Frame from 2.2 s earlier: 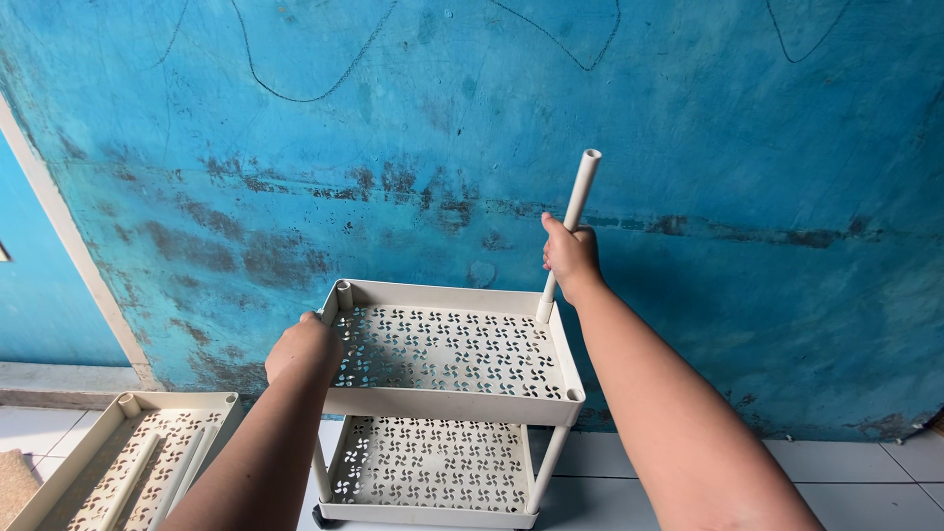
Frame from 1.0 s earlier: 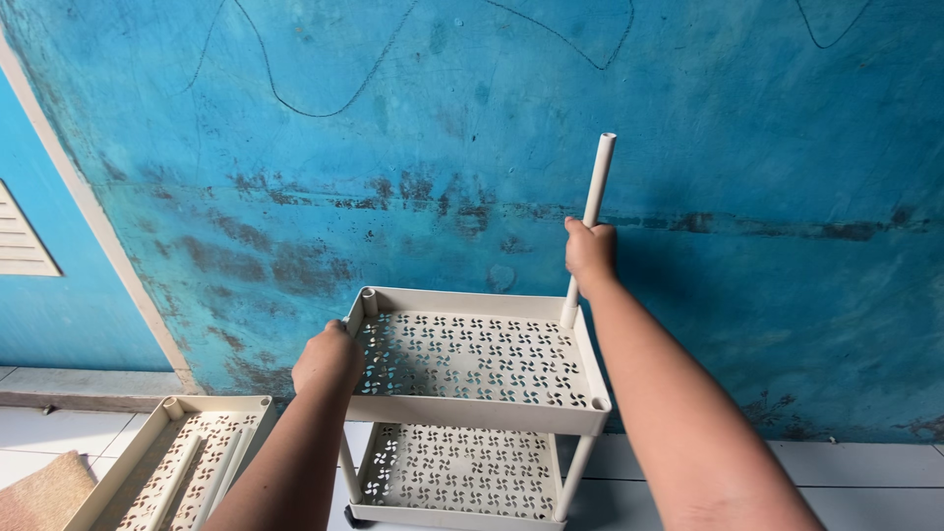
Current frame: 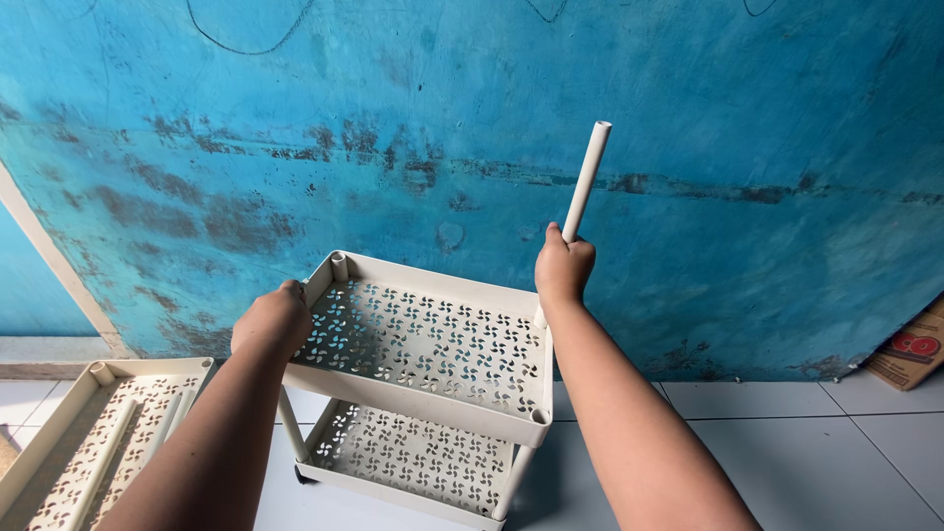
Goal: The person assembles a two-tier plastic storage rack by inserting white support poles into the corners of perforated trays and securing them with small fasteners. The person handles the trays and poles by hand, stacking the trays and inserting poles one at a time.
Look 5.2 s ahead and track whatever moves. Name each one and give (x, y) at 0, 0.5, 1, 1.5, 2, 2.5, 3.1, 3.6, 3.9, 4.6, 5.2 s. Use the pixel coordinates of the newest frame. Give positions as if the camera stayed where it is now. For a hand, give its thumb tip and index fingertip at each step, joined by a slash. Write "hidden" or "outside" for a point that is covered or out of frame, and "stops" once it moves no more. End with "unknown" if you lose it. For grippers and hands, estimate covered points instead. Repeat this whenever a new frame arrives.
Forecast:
white two-tier wheeled rack: (420, 369) (422, 380) (420, 391) (414, 403) (416, 402) (413, 402) (412, 409) (416, 405) (419, 401) (430, 400) (433, 409)
white plastic pole: (572, 221) (584, 229) (587, 236) (585, 235) (582, 244) (578, 241) (580, 249) (576, 245) (576, 241) (563, 209) (563, 209)
left hand: (293, 304)/(300, 294) (295, 303)/(300, 300) (286, 323)/(291, 316) (282, 331)/(281, 325) (277, 341)/(283, 325) (280, 338)/(282, 328) (282, 337)/(282, 331) (288, 331)/(283, 329) (297, 326)/(286, 302) (316, 335)/(307, 325) (325, 375)/(305, 362)
right hand: (552, 221)/(549, 252) (541, 250)/(569, 281) (551, 257)/(564, 290) (544, 252)/(571, 284) (555, 254)/(559, 281) (544, 269)/(552, 285) (558, 261)/(562, 298) (550, 261)/(559, 293) (547, 264)/(555, 276) (537, 374)/(580, 312) (537, 353)/(547, 301)

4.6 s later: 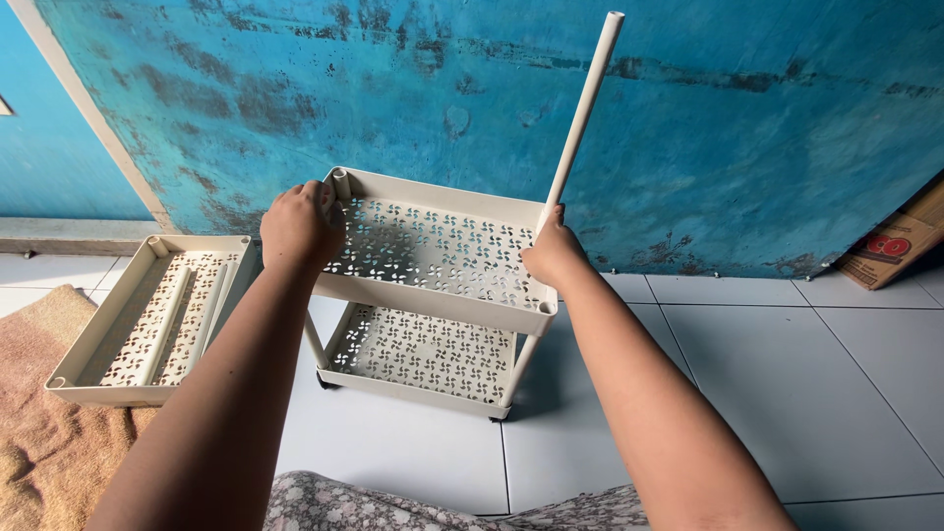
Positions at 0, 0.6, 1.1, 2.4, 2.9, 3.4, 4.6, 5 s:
white two-tier wheeled rack: (432, 277) (436, 282) (434, 280) (441, 219) stops
white plastic pole: (164, 326) (164, 326) (164, 326) (164, 326) (164, 326) (164, 326) (164, 326) (183, 307)
left hand: (333, 207)/(325, 199) (342, 238)/(325, 228) (306, 217)/(308, 213) (296, 288)/(303, 278) (313, 245)/(311, 228) (229, 261)/(230, 248) (154, 380)/(117, 354) (153, 375)/(105, 350)
right hand: (524, 254)/(566, 200) (525, 234)/(536, 190) (444, 224)/(454, 206) (297, 282)/(294, 280) (312, 236)/(305, 232) (264, 294)/(242, 266) (175, 374)/(210, 357) (184, 330)/(199, 334)

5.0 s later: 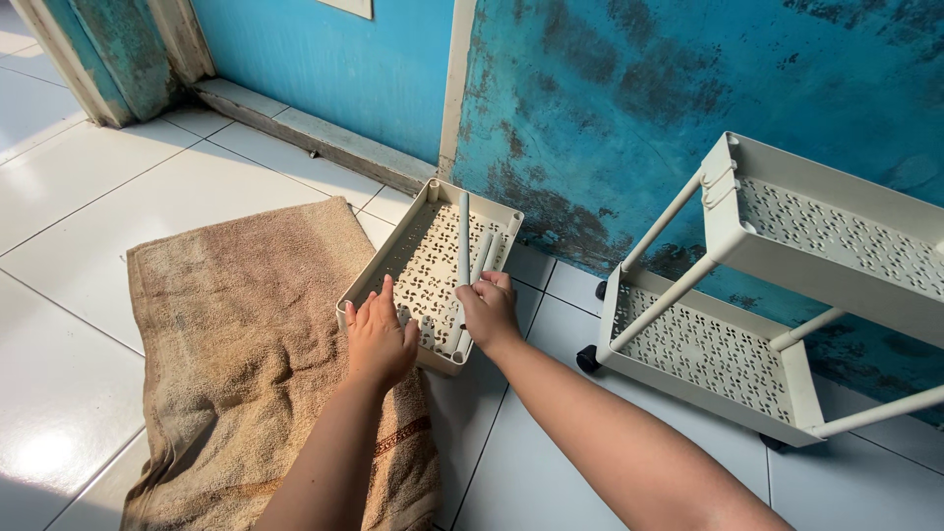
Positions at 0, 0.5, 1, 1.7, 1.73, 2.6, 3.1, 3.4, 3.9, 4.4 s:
white two-tier wheeled rack: (804, 273) (804, 273) (804, 273) (806, 335) (813, 341) (898, 434) (855, 433) (865, 435) (870, 437) (881, 440)
white plastic pole: (463, 263) (708, 189) outside outside outside outside outside outside outside outside
left hand: (412, 321)/(382, 276) (596, 245)/(560, 200) (703, 205)/(661, 172) (702, 270)/(699, 225) (706, 275)/(703, 229) (848, 286)/(742, 234) (762, 306)/(727, 278) (765, 305)/(746, 279) (755, 306)/(739, 281) (760, 310)/(742, 289)
right hand: (458, 287)/(461, 295) (672, 268)/(671, 291) (930, 269)/(922, 291) outside/(928, 318) outside/(929, 323) outside outside/(933, 247) (943, 193)/(911, 223) (891, 169)/(894, 226) (815, 172)/(829, 214)

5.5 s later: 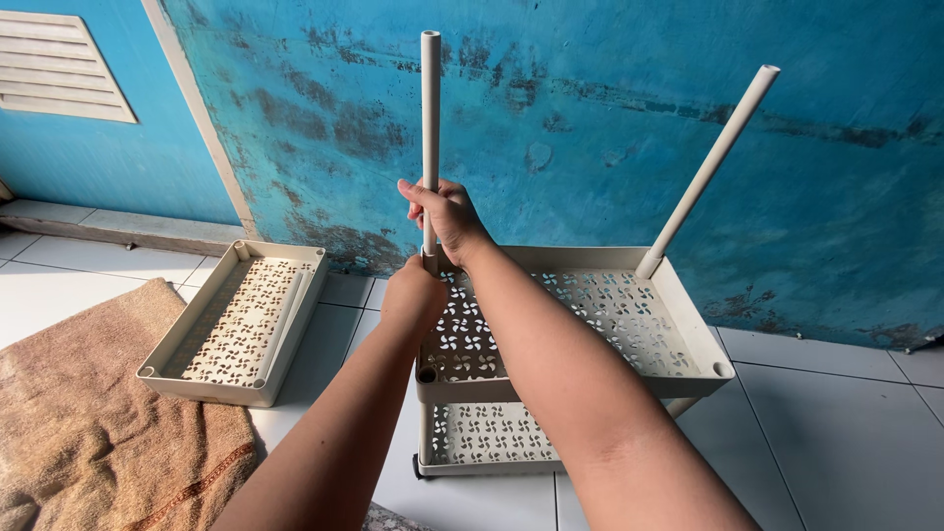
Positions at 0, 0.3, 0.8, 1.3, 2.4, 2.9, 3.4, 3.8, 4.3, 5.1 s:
right hand: (402, 184)/(415, 204) (399, 193)/(435, 206) (412, 175)/(417, 212) (405, 169)/(416, 198) (389, 181)/(410, 212) (393, 187)/(418, 213) (397, 186)/(415, 213) (389, 185)/(422, 207) (404, 179)/(418, 213) (405, 207)/(427, 198)

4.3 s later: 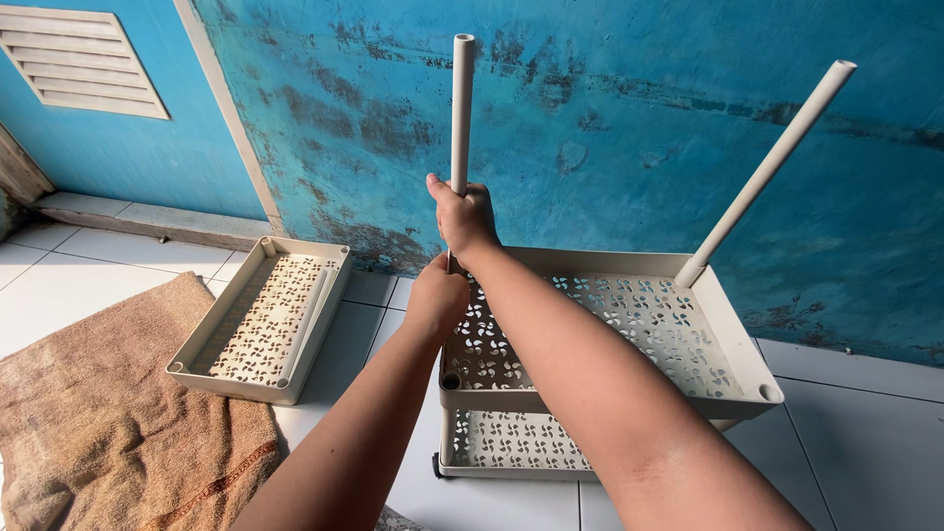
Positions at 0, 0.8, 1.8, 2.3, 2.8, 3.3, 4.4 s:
white two-tier wheeled rack: (593, 357) (592, 354) (571, 349) (583, 330) (566, 282) (560, 259) (560, 256)
white plastic pole: (459, 153) (458, 149) (452, 94) stops
left hand: (456, 277)/(460, 255) (454, 283)/(458, 256) (377, 335)/(364, 319) (442, 382)/(435, 341) (462, 292)/(470, 275) (489, 290)/(476, 273) (240, 384)/(229, 367)
right hand: (431, 177)/(445, 214) (431, 206)/(454, 196) (383, 270)/(404, 252) (442, 281)/(445, 252) (436, 245)/(436, 224) (416, 211)/(411, 198) (273, 372)/(285, 363)

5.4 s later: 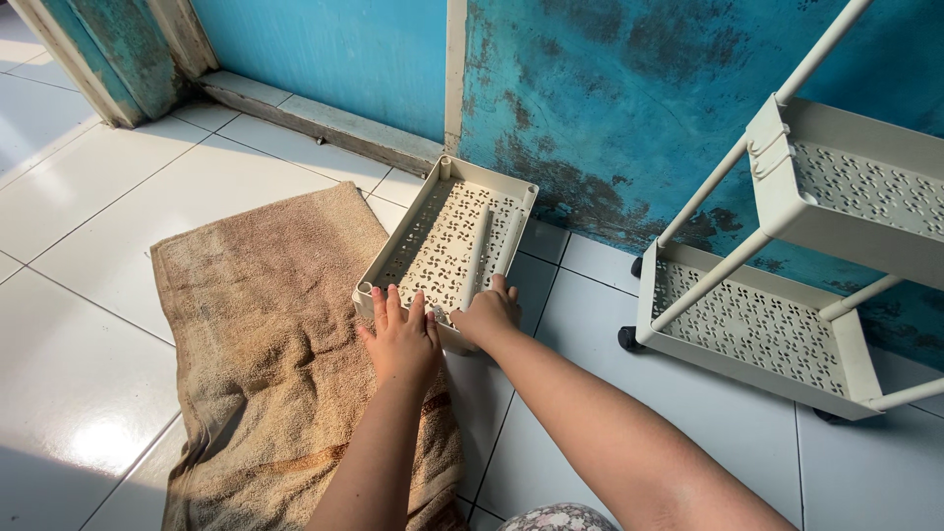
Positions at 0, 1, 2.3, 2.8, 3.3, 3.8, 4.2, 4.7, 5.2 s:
white two-tier wheeled rack: (833, 243) (833, 243) (798, 238) (802, 246) (798, 252) (794, 251) (803, 256) stops
white plastic pole: (474, 268) (579, 163) outside outside outside outside outside outside outside
left hand: (431, 312)/(418, 292) (594, 240)/(594, 236) outside/(940, 279) outside/(937, 293) outside/(925, 295) outside/(920, 299) outside/(927, 300) outside/(924, 305) outside/(922, 305)
right hand: (453, 316)/(475, 311) (621, 297)/(608, 274) outside outside outside outside outside outside outside

